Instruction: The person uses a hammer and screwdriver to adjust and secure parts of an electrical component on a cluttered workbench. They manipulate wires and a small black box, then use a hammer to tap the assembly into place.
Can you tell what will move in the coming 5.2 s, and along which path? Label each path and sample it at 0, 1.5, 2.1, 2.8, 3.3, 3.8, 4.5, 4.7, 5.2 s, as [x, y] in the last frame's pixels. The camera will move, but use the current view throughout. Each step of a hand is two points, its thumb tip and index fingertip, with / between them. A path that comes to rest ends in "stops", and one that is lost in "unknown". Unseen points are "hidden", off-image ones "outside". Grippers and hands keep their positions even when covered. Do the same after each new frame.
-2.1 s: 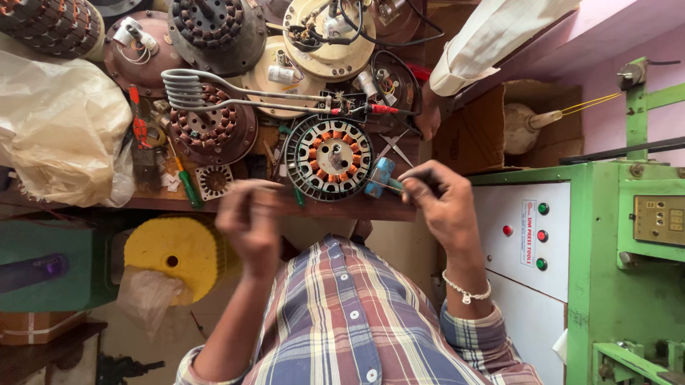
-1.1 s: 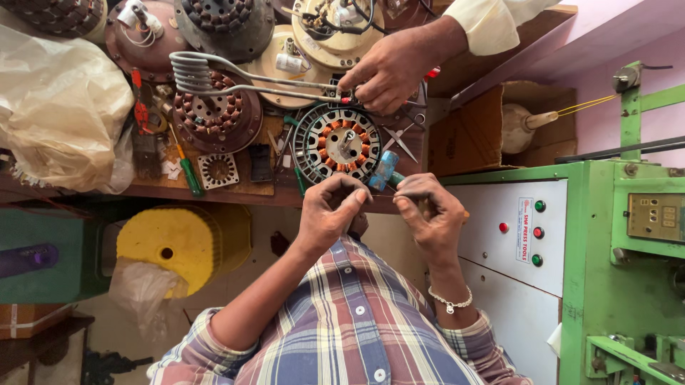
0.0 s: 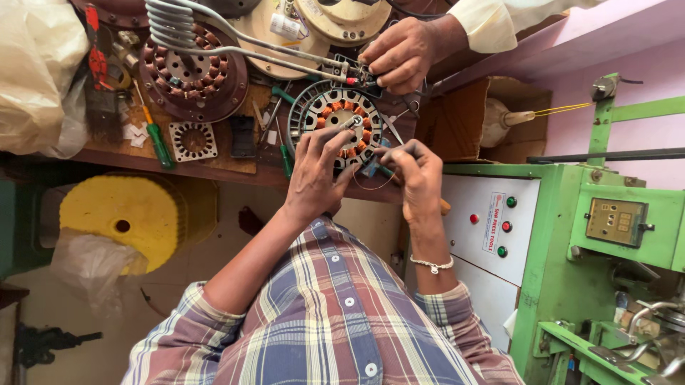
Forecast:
fan stator with orange copper coils: [336, 126] [331, 124] [331, 124] [328, 123] [325, 123] [327, 122] [322, 118] stops
left hand: [352, 168]/[349, 133] [354, 152]/[353, 142] [355, 153]/[355, 139] [350, 158]/[353, 140] [351, 152]/[352, 143] [353, 150]/[354, 144] [346, 147]/[349, 140] [345, 149]/[348, 139] [341, 145]/[344, 138]
right hand: [396, 151]/[392, 159] [368, 150]/[367, 156] [364, 149]/[366, 155] [364, 149]/[365, 154] [361, 151]/[362, 157] [371, 205]/[381, 187] [377, 150]/[385, 120] [350, 210]/[335, 181] [370, 148]/[375, 115]

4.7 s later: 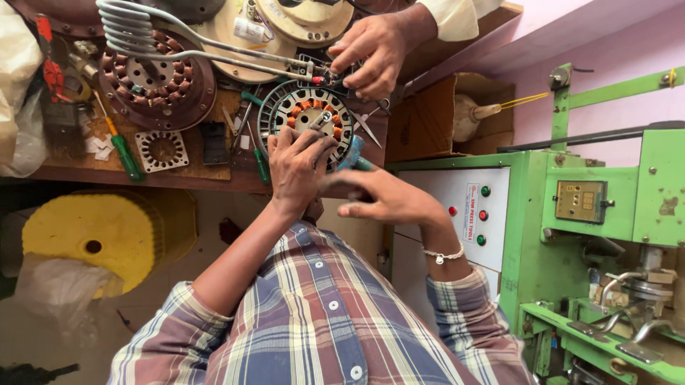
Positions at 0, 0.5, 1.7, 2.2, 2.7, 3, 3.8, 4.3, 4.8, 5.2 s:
fan stator with orange copper coils: [306, 123] [307, 120] [299, 95] [294, 112] [302, 123] [305, 123] [320, 126] stops
left hand: [332, 151]/[335, 141] [328, 147]/[331, 140] [325, 126]/[328, 117] [321, 135]/[320, 131] [238, 115]/[240, 110] [270, 149]/[257, 137] [303, 151]/[307, 153] [326, 162]/[325, 172] [294, 139]/[296, 152] [344, 166]/[344, 151]
right hand: [339, 211]/[324, 183] [357, 149]/[361, 117] [337, 123]/[346, 117] [391, 135]/[391, 137] [363, 159]/[356, 150] [353, 135]/[349, 127] [335, 177]/[334, 165] [336, 181]/[339, 165] [382, 171]/[382, 176] [411, 174]/[406, 177]

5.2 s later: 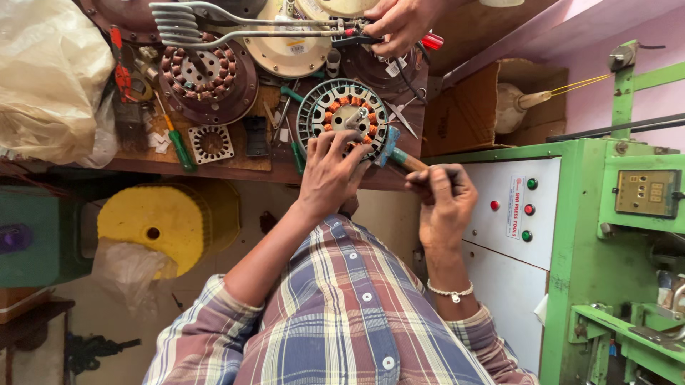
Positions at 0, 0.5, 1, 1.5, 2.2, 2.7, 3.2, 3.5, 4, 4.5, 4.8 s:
left hand: [367, 163]/[367, 147] [367, 157]/[368, 133] [367, 157]/[371, 135] [367, 158]/[371, 144] [372, 155]/[375, 148] [367, 158]/[370, 150] [369, 154]/[373, 148] [372, 155]/[372, 147] [370, 153]/[371, 148] [373, 162]/[376, 154] [373, 157]/[372, 146]
right hand: [436, 170]/[431, 173] [408, 156]/[408, 167] [386, 163]/[393, 171] [382, 164]/[387, 167] [379, 212]/[382, 187] [382, 187]/[383, 152] [396, 167]/[407, 132] [383, 190]/[378, 155] [379, 204]/[378, 201] [391, 186]/[383, 169] [389, 170]/[395, 135]

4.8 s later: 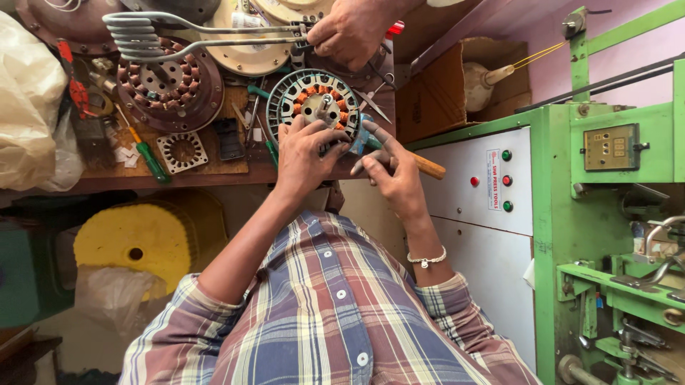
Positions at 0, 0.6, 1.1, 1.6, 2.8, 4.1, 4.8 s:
left hand: [347, 147]/[345, 136] [347, 148]/[346, 141] [343, 150]/[345, 140] [346, 148]/[346, 143] [345, 146]/[345, 141] [269, 153]/[282, 156] [266, 108]/[268, 101]
right hand: [363, 159]/[367, 123] [359, 174]/[363, 148] [349, 188]/[344, 168] [360, 156]/[368, 135] [353, 146]/[357, 138] [381, 125]/[387, 131] [402, 118]/[404, 115]

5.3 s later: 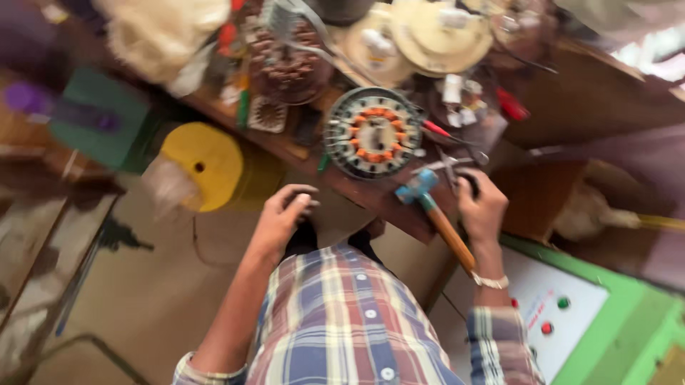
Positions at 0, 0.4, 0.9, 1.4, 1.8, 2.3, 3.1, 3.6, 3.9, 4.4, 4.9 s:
coiled immersion heater rod: [337, 59] [337, 59] [337, 59] [337, 59] [337, 59] [337, 59] [320, 72] [321, 76] [335, 72] [331, 78] [338, 75]
small black plastic cover: [307, 126] [307, 126] [307, 126] [307, 126] [307, 126] [307, 126] [307, 126] [307, 126] [307, 126] [307, 126] [305, 143]
left hand: [310, 193]/[319, 189] [283, 267]/[299, 253] outside outside [245, 149]/[252, 154] [254, 160]/[263, 166] [287, 114]/[297, 104] [372, 95]/[379, 104] [403, 99]/[408, 109] [380, 92]/[399, 104] [381, 82]/[398, 102]
right hand: [464, 181]/[463, 173] [405, 135]/[402, 125] [414, 217]/[415, 209] [408, 218]/[409, 210] [427, 195]/[427, 190] [383, 154]/[381, 129] [412, 117]/[416, 93] [426, 137]/[430, 108] [465, 138]/[482, 112] [331, 248]/[327, 233] [304, 188]/[299, 174]

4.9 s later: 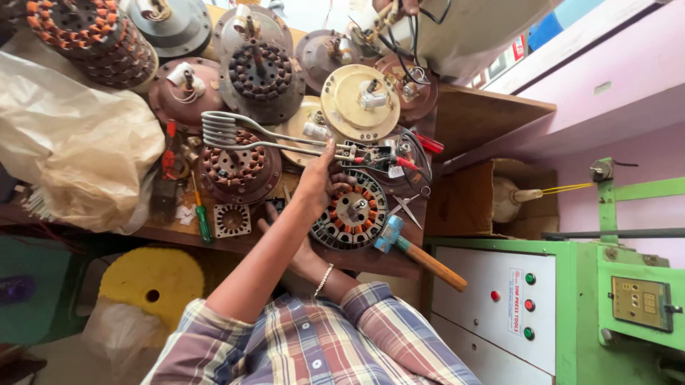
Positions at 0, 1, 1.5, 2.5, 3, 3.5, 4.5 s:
coiled immersion heater rod: [294, 144] [300, 149] [300, 145] [299, 152] [302, 154] [302, 152] [308, 149]
small black plastic cover: [275, 209] [416, 287] [422, 110] [419, 169] [418, 173] [412, 176] [402, 167]
left hand: [333, 142]/[350, 154] [332, 151]/[348, 160] [335, 153]/[352, 161] [332, 161]/[353, 169] [332, 163]/[352, 169] [336, 163]/[347, 174] [333, 157]/[346, 168]
right hand: [281, 250]/[273, 239] [402, 313]/[401, 257] [422, 122]/[428, 82] [405, 170]/[400, 170] [403, 182]/[405, 187] [396, 181]/[408, 176] [390, 175]/[379, 165]

